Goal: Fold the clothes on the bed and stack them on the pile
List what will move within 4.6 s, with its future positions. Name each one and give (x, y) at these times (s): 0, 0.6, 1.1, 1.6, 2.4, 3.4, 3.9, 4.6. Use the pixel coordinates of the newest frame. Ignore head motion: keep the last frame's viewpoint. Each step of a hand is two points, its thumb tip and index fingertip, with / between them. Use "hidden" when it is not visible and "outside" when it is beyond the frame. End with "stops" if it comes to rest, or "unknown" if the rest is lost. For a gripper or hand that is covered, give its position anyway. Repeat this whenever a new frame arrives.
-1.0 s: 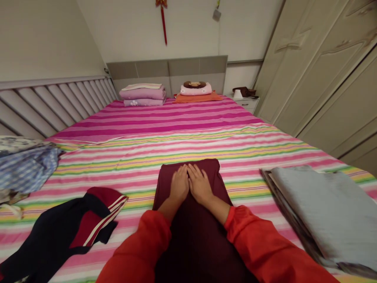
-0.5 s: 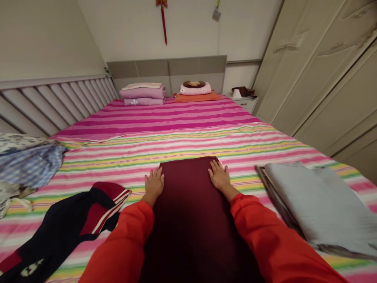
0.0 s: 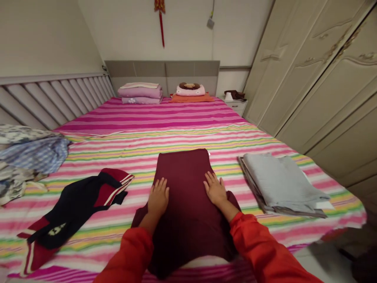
maroon shirt: (186, 200) (186, 200) (187, 198) (187, 201) (189, 201) (190, 200) (188, 202) (186, 187)
left hand: (168, 189)/(167, 180) (161, 211)/(162, 199) (142, 229)/(140, 232) (138, 240)/(141, 235) (140, 255)/(139, 253) (143, 265)/(134, 253) (130, 269)/(137, 260) (142, 207)/(149, 209)
right hand: (205, 182)/(204, 174) (214, 202)/(212, 191) (234, 218)/(240, 214) (244, 225)/(243, 222) (242, 233)/(244, 232) (244, 247)/(255, 229) (244, 243)/(240, 240) (223, 187)/(222, 192)

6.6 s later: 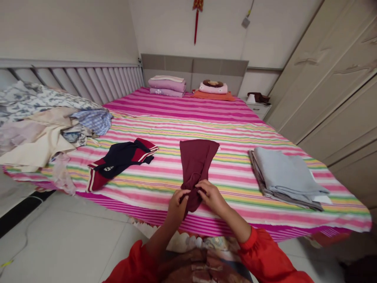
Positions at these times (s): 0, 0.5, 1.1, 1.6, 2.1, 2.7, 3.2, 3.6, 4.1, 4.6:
maroon shirt: (196, 169) (195, 168) (195, 163) (194, 165) (200, 148) (203, 188) (203, 178) (204, 177) (212, 167) (206, 206)
left hand: (187, 195)/(190, 192) (184, 189)/(186, 184) (180, 184)/(188, 179) (189, 185)/(189, 186) (165, 142)/(168, 140) (211, 165)/(214, 162) (190, 182)/(193, 188) (198, 185)/(197, 177) (186, 154)/(182, 146) (220, 184)/(211, 174)
right hand: (200, 190)/(193, 188) (202, 183)/(198, 186) (209, 163)/(204, 164) (209, 162)/(205, 163) (240, 146)/(237, 147) (215, 176)/(212, 151) (214, 164)/(220, 166) (211, 161)/(217, 163) (246, 149)/(246, 153) (208, 189)/(209, 181)

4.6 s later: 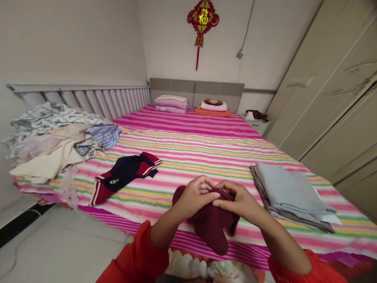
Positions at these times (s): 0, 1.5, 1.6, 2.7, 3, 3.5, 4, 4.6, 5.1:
maroon shirt: (211, 220) (217, 224) (217, 225) (212, 238) (214, 238) (243, 188) (214, 203) (222, 142) (204, 183)
left hand: (224, 197)/(214, 188) (176, 217)/(168, 213) (175, 220)/(169, 215) (176, 212)/(181, 212) (176, 215)/(183, 212) (174, 167)/(170, 164) (155, 159)/(149, 155) (177, 148)/(175, 148) (163, 193)/(161, 193)
right hand: (212, 203)/(213, 195) (242, 214)/(247, 216) (244, 216)/(248, 216) (254, 244)/(259, 247) (258, 245)/(261, 248) (287, 200)/(285, 201) (292, 186)/(287, 186) (249, 159)/(246, 157) (235, 208)/(228, 205)

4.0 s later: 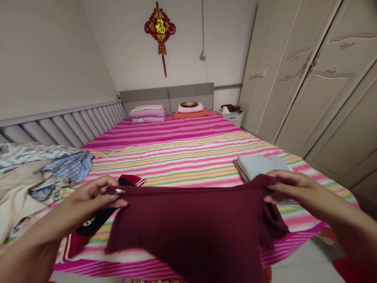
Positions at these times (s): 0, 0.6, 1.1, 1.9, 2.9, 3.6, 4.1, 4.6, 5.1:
maroon shirt: (197, 224) (200, 147) (193, 192) (188, 196) (188, 195) (188, 195) (188, 193) (189, 187) (189, 187)
left hand: (120, 195)/(115, 189) (155, 166)/(153, 165) (151, 219)/(150, 218) (153, 183)/(149, 189) (155, 186)/(156, 183) (158, 181)/(153, 188) (152, 184)/(147, 187) (183, 185)/(181, 180) (166, 189)/(164, 181)
right hand: (264, 185)/(262, 183) (228, 158)/(225, 156) (228, 211)/(220, 209) (204, 174)/(206, 178) (203, 179)/(201, 173) (203, 179)/(201, 173) (203, 179)/(201, 174) (203, 179)/(201, 174) (198, 180)/(197, 174)

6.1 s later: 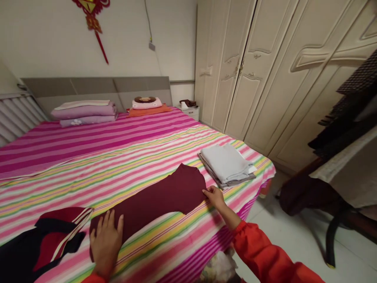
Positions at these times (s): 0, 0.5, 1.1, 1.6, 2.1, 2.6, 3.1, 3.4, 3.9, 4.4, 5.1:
right hand: (202, 188)/(208, 191) (200, 182)/(202, 184) (199, 187)/(204, 189) unknown

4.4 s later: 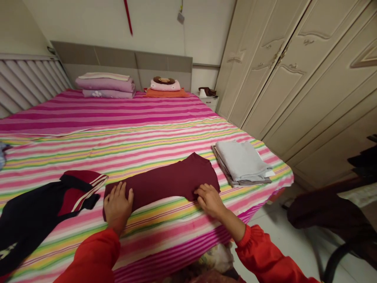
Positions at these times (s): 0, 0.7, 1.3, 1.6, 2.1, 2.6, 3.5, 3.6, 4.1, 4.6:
left hand: (130, 190)/(124, 182) (128, 193)/(121, 180) (121, 190)/(113, 185) (120, 192)/(118, 186) (120, 192)/(120, 186) (108, 184)/(109, 186) (129, 186)/(127, 178) (117, 190)/(114, 181) (140, 191)/(134, 181) (122, 197)/(116, 190)
right hand: (196, 195)/(192, 193) (193, 154)/(196, 153) (202, 152)/(205, 151) (190, 152)/(193, 148) (186, 166)/(185, 160) (187, 167)/(184, 161) (187, 166)/(184, 161) (187, 166)/(184, 161) (173, 181)/(171, 173) (208, 176)/(211, 168)

